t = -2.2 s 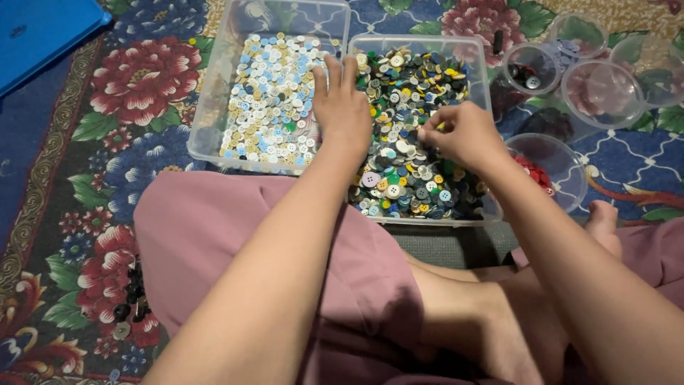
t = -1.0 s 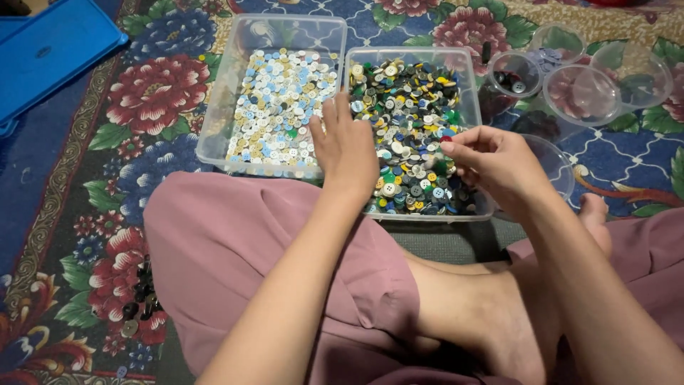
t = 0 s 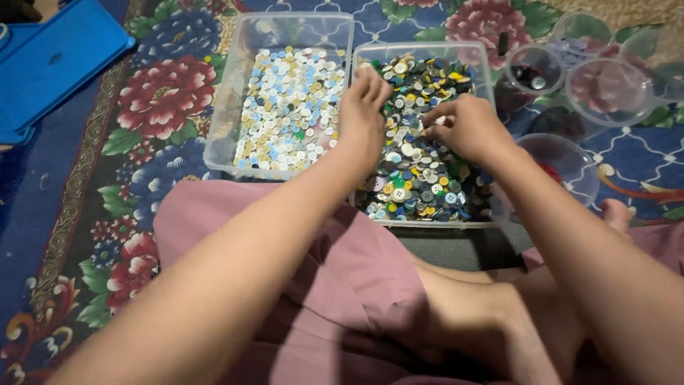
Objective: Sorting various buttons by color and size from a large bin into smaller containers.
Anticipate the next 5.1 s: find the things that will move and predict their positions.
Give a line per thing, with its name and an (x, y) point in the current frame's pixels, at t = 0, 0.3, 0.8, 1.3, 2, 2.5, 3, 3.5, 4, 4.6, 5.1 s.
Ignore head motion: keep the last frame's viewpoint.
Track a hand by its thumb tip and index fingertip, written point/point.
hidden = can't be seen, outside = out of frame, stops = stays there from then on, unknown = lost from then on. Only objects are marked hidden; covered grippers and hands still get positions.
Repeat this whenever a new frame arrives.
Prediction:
small red button: hidden hidden (439, 111) (458, 132) (529, 158) hidden hidden hidden hidden hidden hidden
left hand: (359, 122)/(368, 93) (355, 121)/(360, 106) (362, 130)/(358, 112) (359, 133)/(352, 114) (365, 118)/(356, 109) (407, 115)/(402, 121) (385, 166)/(396, 152) (373, 145)/(371, 125) (390, 144)/(378, 118) (439, 135)/(418, 120) (452, 107)/(443, 100)
right hand: (433, 135)/(429, 124) (426, 133)/(422, 123) (443, 115)/(437, 127) (460, 140)/(460, 144) (537, 159)/(553, 165) (470, 133)/(458, 127) (509, 145)/(525, 143) (436, 176)/(436, 159) (448, 173)/(445, 164) (449, 145)/(444, 140) (445, 160)/(440, 131)

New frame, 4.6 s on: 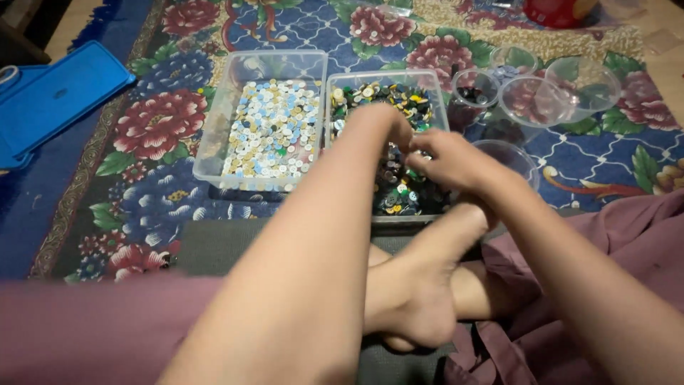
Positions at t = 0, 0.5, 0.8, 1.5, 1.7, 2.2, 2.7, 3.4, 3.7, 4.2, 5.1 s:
left hand: (405, 155)/(389, 145) (416, 133)/(409, 128) (426, 170)/(413, 163) (417, 164)/(406, 159) (414, 157)/(402, 158) (419, 152)/(402, 164) (377, 156)/(367, 142) (366, 158)/(370, 155) (358, 152)/(365, 140) (363, 131)/(350, 105) (354, 124)/(350, 114)
right hand: (412, 161)/(409, 159) (409, 174)/(405, 150) (414, 178)/(416, 156) (420, 191)/(419, 164) (421, 191)/(418, 170) (412, 186)/(410, 171) (394, 176)/(400, 156) (393, 175)/(397, 159) (398, 173)/(399, 161) (411, 169)/(402, 158) (413, 166)/(403, 162)

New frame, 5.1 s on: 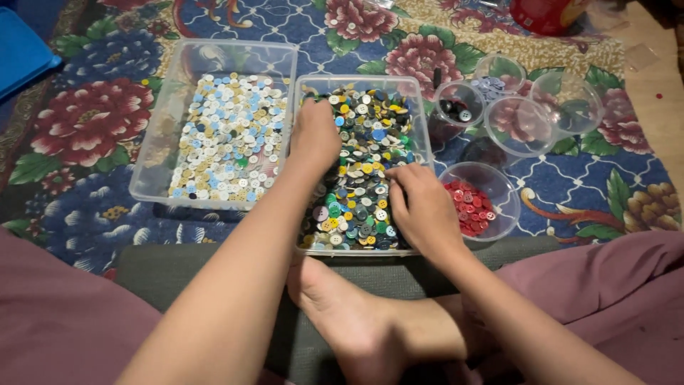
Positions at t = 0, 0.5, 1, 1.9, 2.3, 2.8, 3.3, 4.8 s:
clear bin of mixed-color buttons: (362, 164) (362, 164) (362, 164) (362, 164) (362, 164) (361, 176) (364, 198) (364, 198)
left hand: (331, 129)/(327, 116) (350, 127)/(343, 125) (345, 141)/(346, 138) (339, 164)/(328, 151) (339, 181)/(345, 166) (335, 181)/(334, 164) (343, 177)/(326, 152) (354, 172)/(359, 168)
right hand: (395, 184)/(385, 178) (394, 184)/(385, 180) (392, 178)/(385, 169) (384, 172)/(390, 158) (363, 196)/(367, 184) (363, 267)/(375, 267) (366, 223)/(373, 220) (378, 185)/(370, 193)

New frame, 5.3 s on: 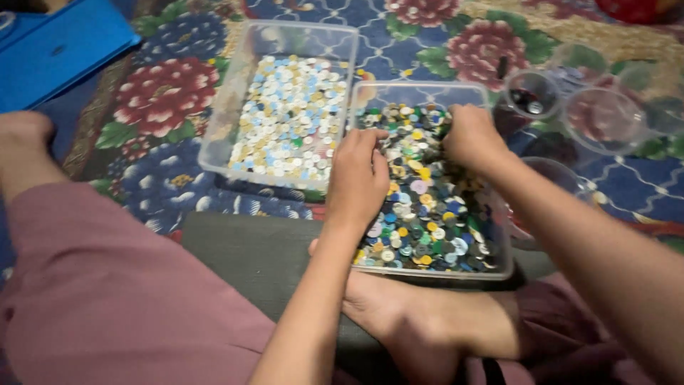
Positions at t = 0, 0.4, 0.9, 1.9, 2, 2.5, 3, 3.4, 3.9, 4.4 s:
left hand: (377, 156)/(390, 138) (373, 161)/(385, 151) (379, 164)/(386, 156) (380, 169)/(387, 167) (380, 167)/(386, 165) (399, 138)/(375, 120) (444, 174)/(436, 173) (380, 137)/(386, 135) (391, 141)/(383, 136) (396, 139)/(388, 136)
right hand: (451, 137)/(449, 123) (453, 135)/(453, 139) (452, 141)/(450, 121) (491, 123)/(488, 113) (504, 135)/(507, 120) (446, 182)/(443, 168) (463, 171)/(457, 176) (462, 175)/(454, 178) stops

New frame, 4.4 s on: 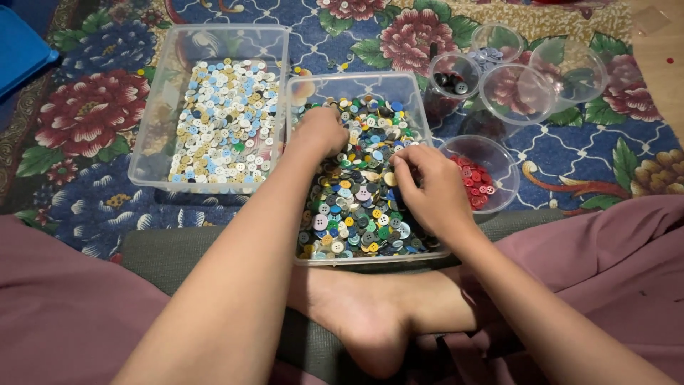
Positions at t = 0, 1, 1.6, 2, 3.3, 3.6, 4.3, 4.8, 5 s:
small red button: hidden hidden hidden hidden hidden hidden hidden (350, 145) (366, 129)
left hand: (343, 131)/(336, 129) (346, 141)/(337, 154) (354, 165)/(345, 178) (352, 158)/(347, 150) (356, 153)/(352, 152) (344, 124)/(346, 120) (306, 143)/(321, 118) (309, 159)/(324, 135) (311, 157)/(326, 139)
right hand: (398, 163)/(392, 165) (397, 164)/(391, 165) (393, 165)/(389, 167) (394, 165)/(389, 169) (394, 167)/(389, 170) (393, 166)/(389, 167) (376, 143)/(367, 137) (359, 146)/(359, 143) (370, 135)/(377, 135)

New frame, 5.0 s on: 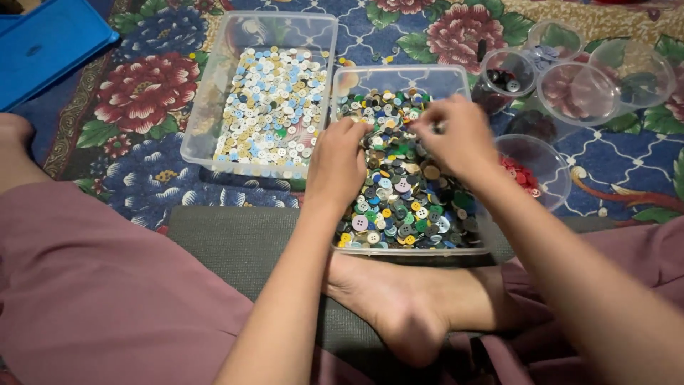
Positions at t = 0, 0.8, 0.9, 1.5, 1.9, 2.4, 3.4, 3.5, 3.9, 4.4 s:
handful of mixed buttons: hidden hidden hidden hidden hidden hidden (405, 143) (411, 138) (445, 131) hidden
left hand: (355, 149)/(370, 132) (370, 160)/(368, 150) (388, 165)/(374, 157) (381, 165)/(377, 157) (383, 166)/(380, 158) (384, 166)/(381, 159) (387, 156)/(377, 136) (390, 151)/(378, 132) (362, 145)/(369, 105) (395, 181)/(400, 150)
right hand: (414, 131)/(420, 132) (462, 162)/(457, 157) (448, 180)/(445, 176) (466, 150)/(468, 143) (466, 152)/(472, 137) (490, 148)/(484, 132) (405, 156)/(418, 153) (425, 135)/(425, 141) (458, 124)/(453, 96) (430, 185)/(417, 173)

